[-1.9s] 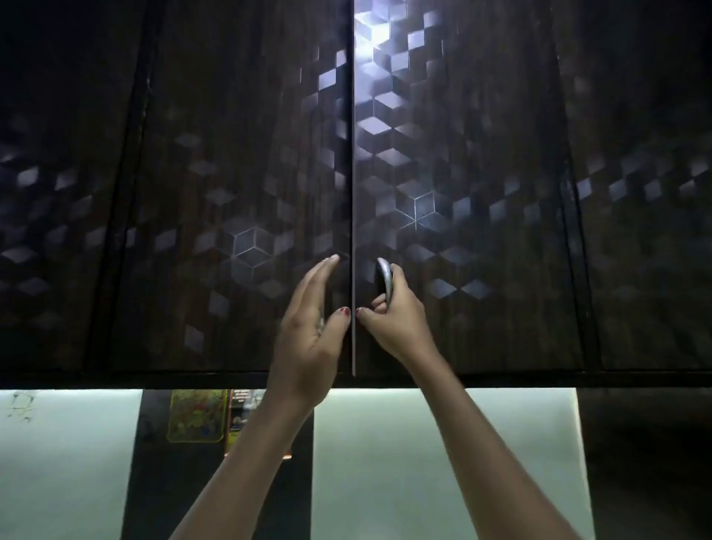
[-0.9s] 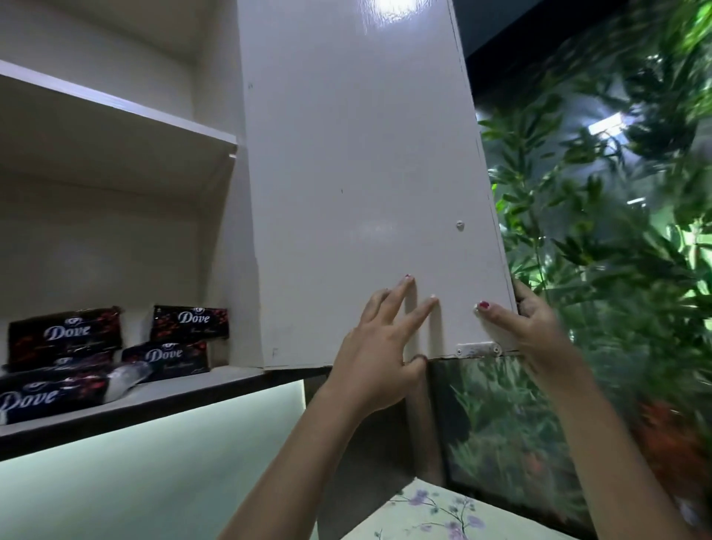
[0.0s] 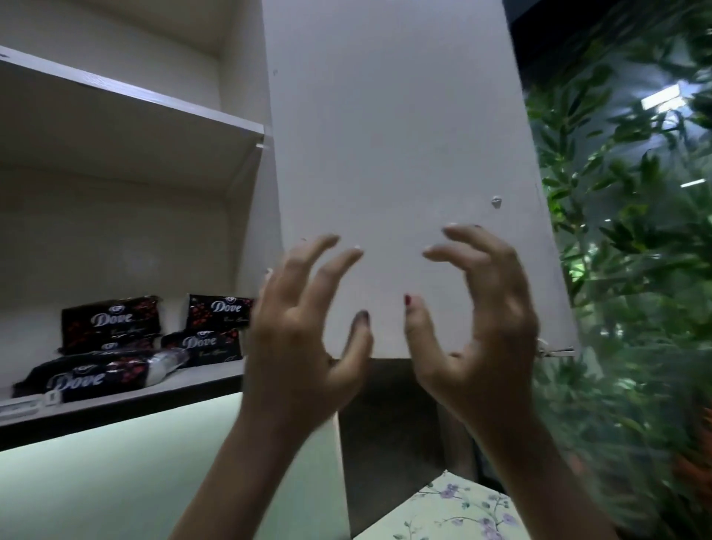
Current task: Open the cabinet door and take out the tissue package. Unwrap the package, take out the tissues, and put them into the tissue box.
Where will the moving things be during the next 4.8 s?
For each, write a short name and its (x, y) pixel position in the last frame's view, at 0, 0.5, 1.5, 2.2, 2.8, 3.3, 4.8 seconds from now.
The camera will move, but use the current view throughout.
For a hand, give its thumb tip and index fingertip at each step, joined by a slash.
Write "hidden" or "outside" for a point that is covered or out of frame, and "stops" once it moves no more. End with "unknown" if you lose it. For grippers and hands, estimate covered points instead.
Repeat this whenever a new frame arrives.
Dove plastic tissue package wrapper: (98, 376) (98, 376) (98, 376) (98, 376) (98, 376) (98, 378) outside
left hand: (342, 306)/(335, 243) outside unknown
right hand: (406, 291)/(416, 256) outside/(15, 284) unknown

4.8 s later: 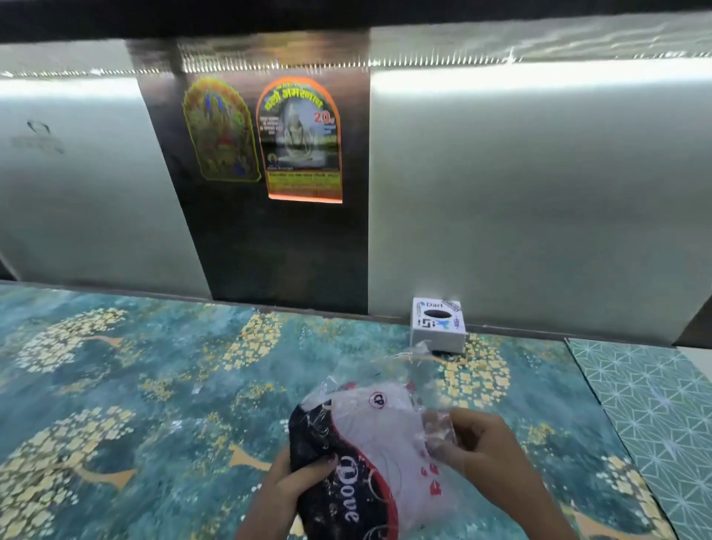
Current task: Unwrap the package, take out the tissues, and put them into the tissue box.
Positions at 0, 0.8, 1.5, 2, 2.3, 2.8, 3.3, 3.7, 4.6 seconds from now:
Dove plastic tissue package wrapper: (367, 457) (398, 371) (366, 394) (407, 389) stops
stack of white tissues: (384, 451) (413, 304) (417, 357) (410, 383) stops
white Dart tissue box with oval slot: (438, 324) (438, 324) (438, 324) (435, 308) (437, 313) (409, 357) (408, 372) (434, 381) (519, 455)
square tissue box lid with four black feet: hidden hidden hidden hidden hidden (378, 387) (381, 395) (357, 391) (291, 424)
left hand: (349, 498)/(348, 440) (374, 398)/(369, 389) (363, 415)/(352, 410) (351, 386)/(345, 374) (352, 375)/(350, 360) (395, 370)/(410, 377) (395, 394)/(409, 384) (331, 381)/(368, 382) (357, 417)/(359, 404)
right hand: (416, 453)/(414, 434) (399, 402)/(401, 407) (414, 416)/(425, 427) (428, 349)/(438, 314) (433, 337)/(440, 325) (422, 423)/(419, 384) (438, 439)/(418, 376) (462, 409)/(424, 396) (544, 461)/(548, 433)

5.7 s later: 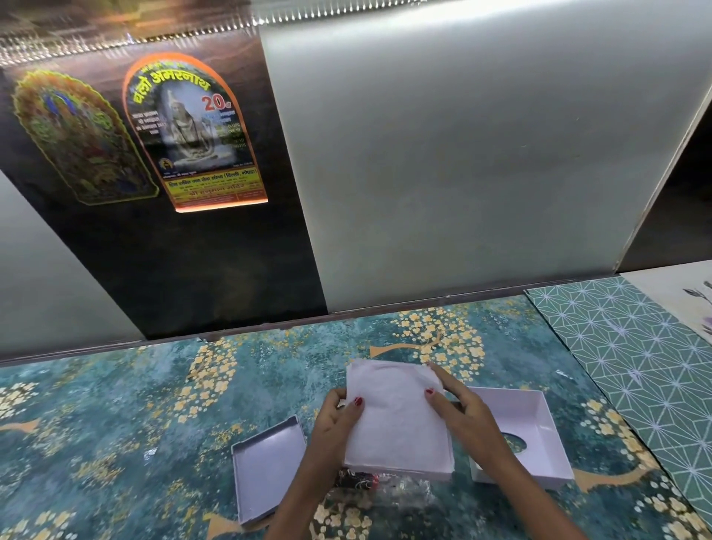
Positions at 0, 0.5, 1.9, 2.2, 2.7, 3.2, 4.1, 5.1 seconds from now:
stack of white tissues: (397, 419) (476, 393) (531, 425) (535, 429) (528, 430) (519, 439) (493, 450) (493, 450)
square tissue box lid with four black feet: (269, 470) (269, 470) (269, 470) (269, 470) (269, 470) (269, 470) (269, 470) (303, 359)
left hand: (362, 400)/(366, 399) (438, 379)/(438, 363) (470, 413)/(487, 398) (498, 438)/(502, 429) (482, 428)/(477, 408) (496, 432)/(479, 412) (403, 419)/(395, 396) (268, 366)/(275, 352)
right hand: (425, 389)/(424, 360) (509, 366)/(492, 363) (592, 448)/(550, 433) (502, 429)/(489, 395) (508, 442)/(487, 412) (500, 450)/(479, 415) (502, 427)/(491, 407) (423, 404)/(427, 369)

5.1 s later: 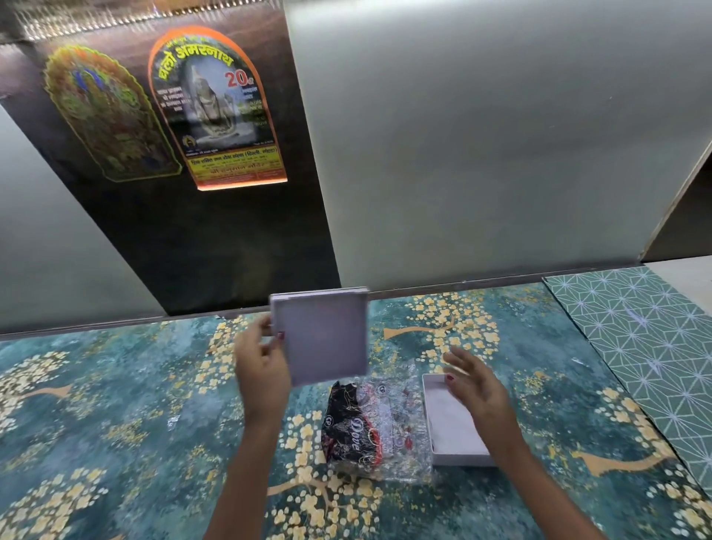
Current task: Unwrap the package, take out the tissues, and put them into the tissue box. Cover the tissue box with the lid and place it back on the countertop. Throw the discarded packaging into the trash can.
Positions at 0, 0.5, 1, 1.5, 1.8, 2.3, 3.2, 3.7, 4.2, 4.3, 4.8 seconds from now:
Dove plastic tissue package wrapper: (376, 429) (376, 429) (376, 429) (376, 429) (376, 429) (376, 429) (376, 429) (376, 429) (360, 407) (362, 425) (366, 456)
white Dart tissue box with oval slot: (458, 423) (458, 423) (458, 423) (467, 441) (468, 447) (409, 340) (382, 303) (379, 297) stops
square tissue box lid with four black feet: (320, 335) (457, 427) (473, 412) (458, 412) (462, 413) hidden hidden hidden hidden hidden hidden
left hand: (288, 339)/(295, 327) (436, 387)/(465, 399) (432, 402)/(433, 398) (436, 423)/(411, 389) (432, 422)/(423, 397) (370, 326)/(421, 335) (352, 338)/(356, 324) (360, 340)/(367, 322) (351, 409)/(321, 388) (348, 426)/(331, 415) (367, 449)/(364, 422)
right hand: (439, 380)/(444, 348) (464, 399)/(467, 375) (497, 387)/(510, 372) (483, 394)/(496, 374) (485, 392)/(485, 388) (433, 331)/(426, 316) (394, 310)/(414, 309) (383, 337)/(376, 314) (379, 404)/(404, 363) (382, 426)/(410, 372) (389, 460)/(384, 419)

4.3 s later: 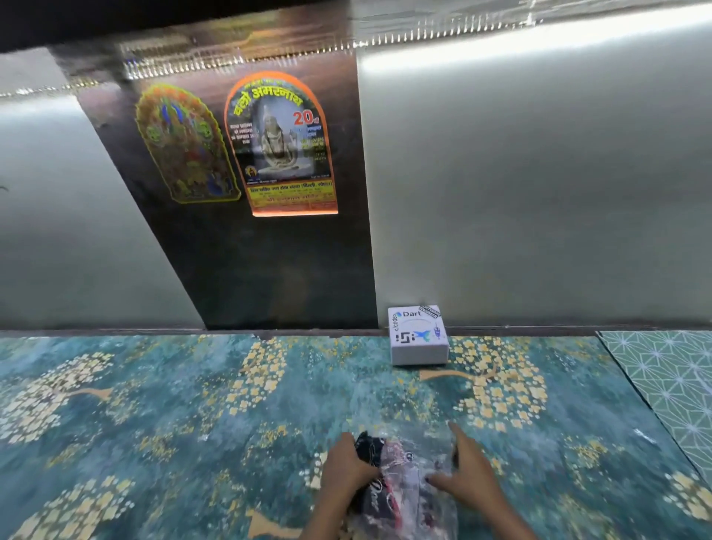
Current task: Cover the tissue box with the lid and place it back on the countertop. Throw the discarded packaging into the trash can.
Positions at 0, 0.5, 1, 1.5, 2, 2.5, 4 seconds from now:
Dove plastic tissue package wrapper: (403, 484) outside hidden hidden hidden hidden hidden
left hand: (379, 475)/(362, 458) (402, 509)/(400, 477) outside unknown
right hand: (417, 481)/(449, 422) (425, 524)/(421, 475) outside outside unknown

